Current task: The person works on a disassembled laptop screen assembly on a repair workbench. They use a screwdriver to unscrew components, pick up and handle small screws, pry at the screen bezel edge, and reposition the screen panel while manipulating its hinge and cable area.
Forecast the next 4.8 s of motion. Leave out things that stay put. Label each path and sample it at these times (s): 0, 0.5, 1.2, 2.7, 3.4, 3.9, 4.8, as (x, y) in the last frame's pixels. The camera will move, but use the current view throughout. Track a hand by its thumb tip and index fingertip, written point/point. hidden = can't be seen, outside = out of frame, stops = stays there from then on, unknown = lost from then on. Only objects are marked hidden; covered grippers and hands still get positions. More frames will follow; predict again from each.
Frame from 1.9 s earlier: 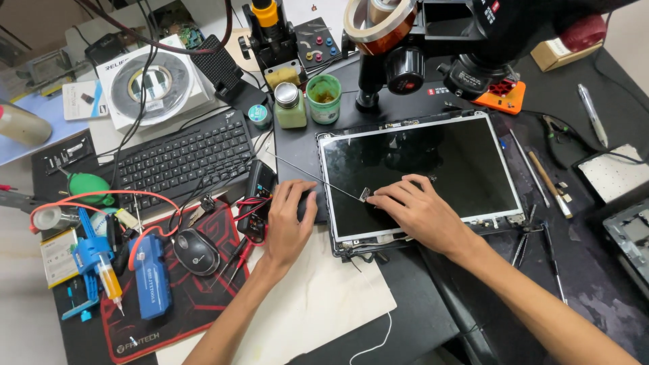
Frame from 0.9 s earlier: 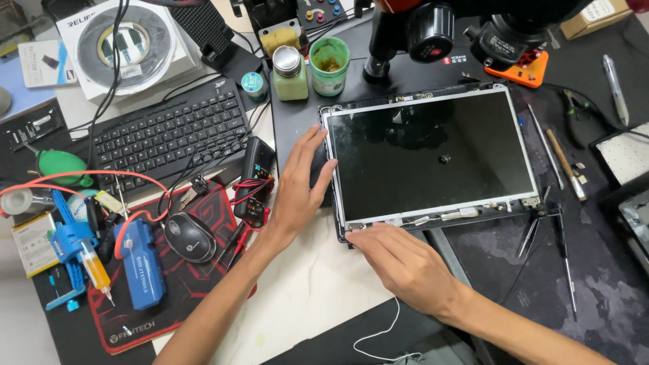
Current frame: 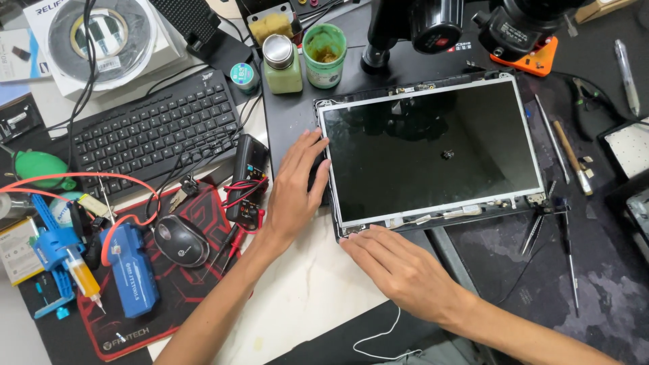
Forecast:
left hand: (326, 165)/(324, 141) (326, 166)/(325, 143) (326, 168)/(322, 142) (326, 168)/(325, 144) (325, 167)/(323, 144) (316, 176)/(320, 152) (326, 247)/(332, 233)
right hand: (368, 265)/(349, 238) (369, 263)/(346, 241) (344, 124)/(322, 103) (381, 294)/(355, 228) (384, 269)/(354, 229) (373, 237)/(353, 227) (377, 234)/(354, 225)

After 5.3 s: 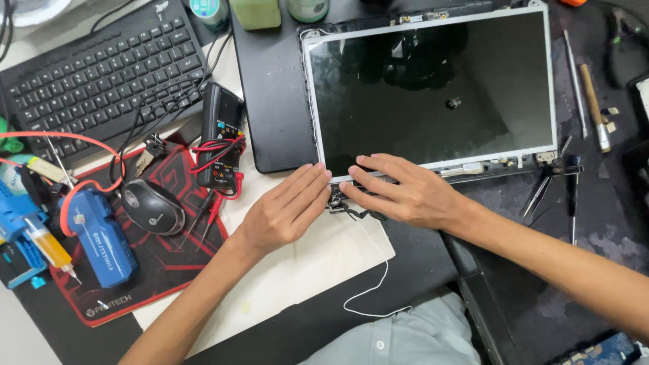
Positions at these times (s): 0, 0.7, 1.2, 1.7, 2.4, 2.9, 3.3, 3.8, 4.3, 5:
long thin metal hinge bracket: (316, 142) (313, 138) (317, 118) stops
black precision screwdriver with blue cap: (575, 205) (575, 205) (575, 205) (575, 205) (575, 205) (575, 205) (575, 205) (575, 205) (575, 205) (564, 217)
black wired computer mouse: (153, 207) (153, 207) (153, 207) (140, 208) (150, 191) (152, 194) (153, 188) (152, 186) (160, 191) (160, 191)
left hand: (318, 198)/(324, 184) (318, 207)/(323, 190) (280, 222)/(292, 206) (71, 250)/(95, 209) (82, 255)/(106, 202) (87, 253)/(109, 201) (90, 246)/(111, 197) (93, 248)/(106, 194) (100, 267)/(103, 198) (440, 161)/(445, 142)
right hand: (375, 196)/(347, 183) (378, 205)/(347, 187) (367, 221)/(336, 209) (134, 258)/(108, 217) (160, 229)/(118, 200) (160, 230)/(116, 207) (162, 228)/(124, 202) (161, 224)/(123, 200) (233, 267)/(194, 254) (573, 172)/(591, 154)

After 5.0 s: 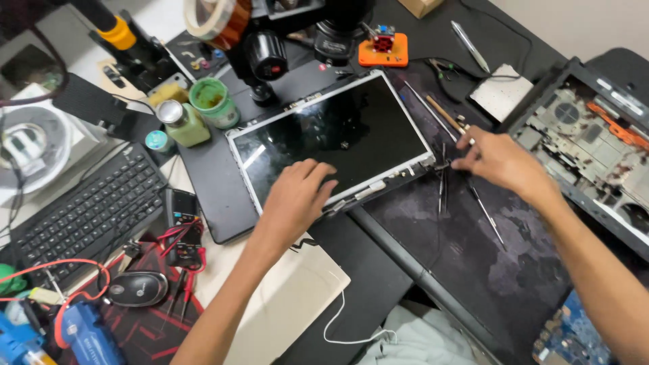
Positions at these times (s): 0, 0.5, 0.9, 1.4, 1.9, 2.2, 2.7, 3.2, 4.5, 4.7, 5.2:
black precision screwdriver with blue cap: (479, 201) (482, 179) (397, 133) (339, 134) (358, 137) (356, 141) (339, 148) (322, 153) (335, 146) (335, 144) (341, 95)
small round magnet with tiny screws: (345, 144) (326, 152) (310, 159) (311, 155) (314, 157) (316, 156) (315, 155) hidden hidden hidden hidden
left hand: (332, 186)/(329, 171) (335, 167)/(334, 161) (308, 165)/(309, 155) (310, 164)/(305, 149) (306, 163)/(303, 149) (308, 164)/(306, 149) (308, 164)/(307, 155) (309, 165)/(303, 162) (308, 164)/(303, 150) (305, 161)/(299, 152) (293, 151)/(285, 145)
right hand: (456, 164)/(464, 147) (470, 157)/(472, 141) (395, 120)/(382, 105) (319, 151)/(314, 141) (329, 155)/(326, 147) (325, 154)/(322, 143) (327, 165)/(319, 142) (315, 165)/(327, 156) (317, 156)/(320, 155) (315, 153)/(315, 153) (365, 103)/(372, 89)

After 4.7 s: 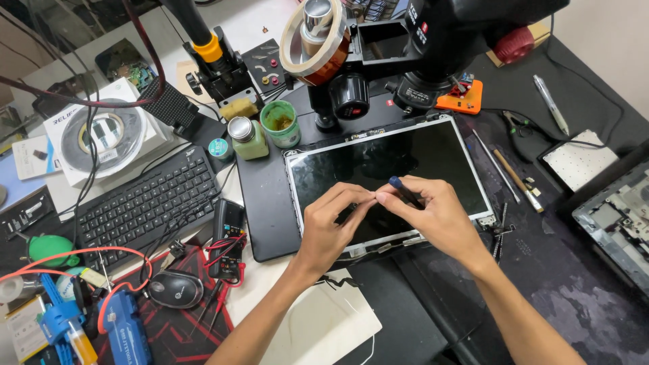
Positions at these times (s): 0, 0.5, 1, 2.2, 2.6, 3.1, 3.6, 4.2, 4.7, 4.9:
black precision screwdriver with blue cap: (411, 198) (448, 167) (444, 170) (436, 173) (387, 205) (331, 243) (329, 246) (319, 259) (318, 260) (313, 263)
left hand: (372, 205)/(368, 195) (360, 191)/(353, 183) (360, 190)/(355, 182) (313, 199)/(315, 183) (287, 267)/(304, 244) (309, 272)/(308, 250) (307, 265)/(310, 252) (305, 269)/(312, 253) stops
right hand: (383, 198)/(381, 196) (456, 167)/(467, 155) (455, 169)/(473, 157) (451, 168)/(507, 145) (401, 200)/(443, 178) (344, 243)/(357, 225) (341, 248)/(348, 232) (322, 272)/(330, 254) (321, 278)/(323, 264) (323, 273)/(318, 261)

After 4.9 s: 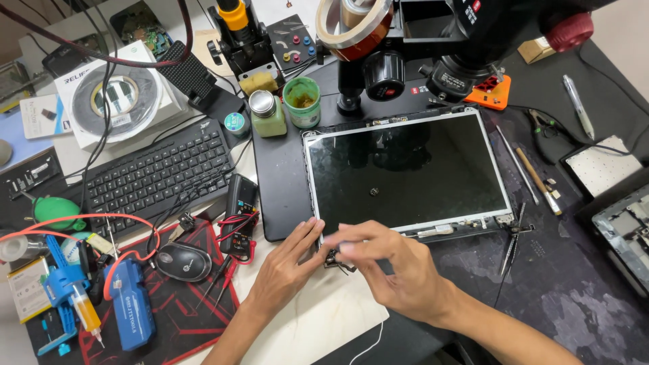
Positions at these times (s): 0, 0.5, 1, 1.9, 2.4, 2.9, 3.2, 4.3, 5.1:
black precision screwdriver with blue cap: (340, 250) (341, 248) (352, 254) (329, 246) (322, 245) (59, 293) (76, 312) (94, 307) (102, 303)
left hand: (314, 260)/(326, 243) (312, 259)/(325, 242) (312, 259)/(324, 244) (317, 265)/(323, 248) (309, 267)/(293, 235) (106, 304)/(118, 295) (108, 317)/(117, 309) (117, 311)/(126, 301) (122, 307)/(130, 299)
right hand: (346, 262)/(348, 249) (341, 269)/(343, 249) (337, 273)/(343, 256) (334, 254)/(339, 233) (330, 253)/(361, 228) (183, 301)/(163, 277) (174, 293)/(145, 270) (183, 290)/(151, 267) (183, 297)/(165, 258)

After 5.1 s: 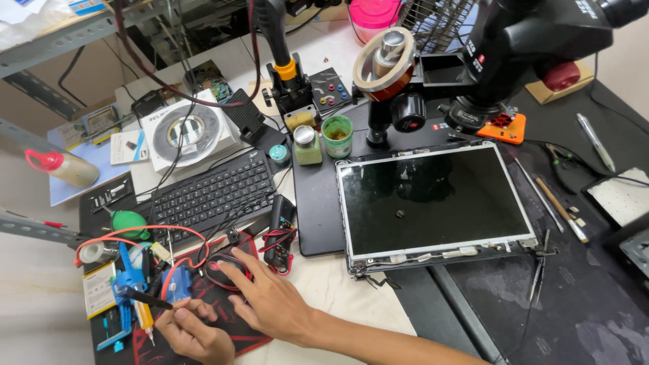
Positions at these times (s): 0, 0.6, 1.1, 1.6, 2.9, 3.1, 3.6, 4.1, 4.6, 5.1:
black precision screwdriver with blue cap: (164, 304) (186, 278) (407, 197) (515, 170) (481, 205) (480, 205) (480, 206) (486, 202) (475, 209) (461, 200)
small round magnet with tiny screws: (400, 214) (400, 214) (398, 212) (396, 209) (437, 210) (437, 212) (440, 216) (437, 210) (414, 209) hidden
left hand: (179, 309)/(186, 304) (200, 289)/(206, 283) (379, 218)/(380, 209) (400, 215)/(393, 198) (442, 216)/(438, 198) (443, 216)/(438, 200) (445, 221)/(443, 204) (441, 216)/(434, 203) (414, 213)/(416, 200) (430, 209)/(428, 196)
right hand: (234, 300)/(223, 263) (336, 282)/(293, 260) (405, 212)/(397, 193) (515, 157)/(514, 142) (450, 213)/(442, 209) (450, 214)/(442, 212) (449, 221)/(444, 215) (451, 214)/(447, 210) (463, 201)/(457, 210) (436, 206)/(434, 210)

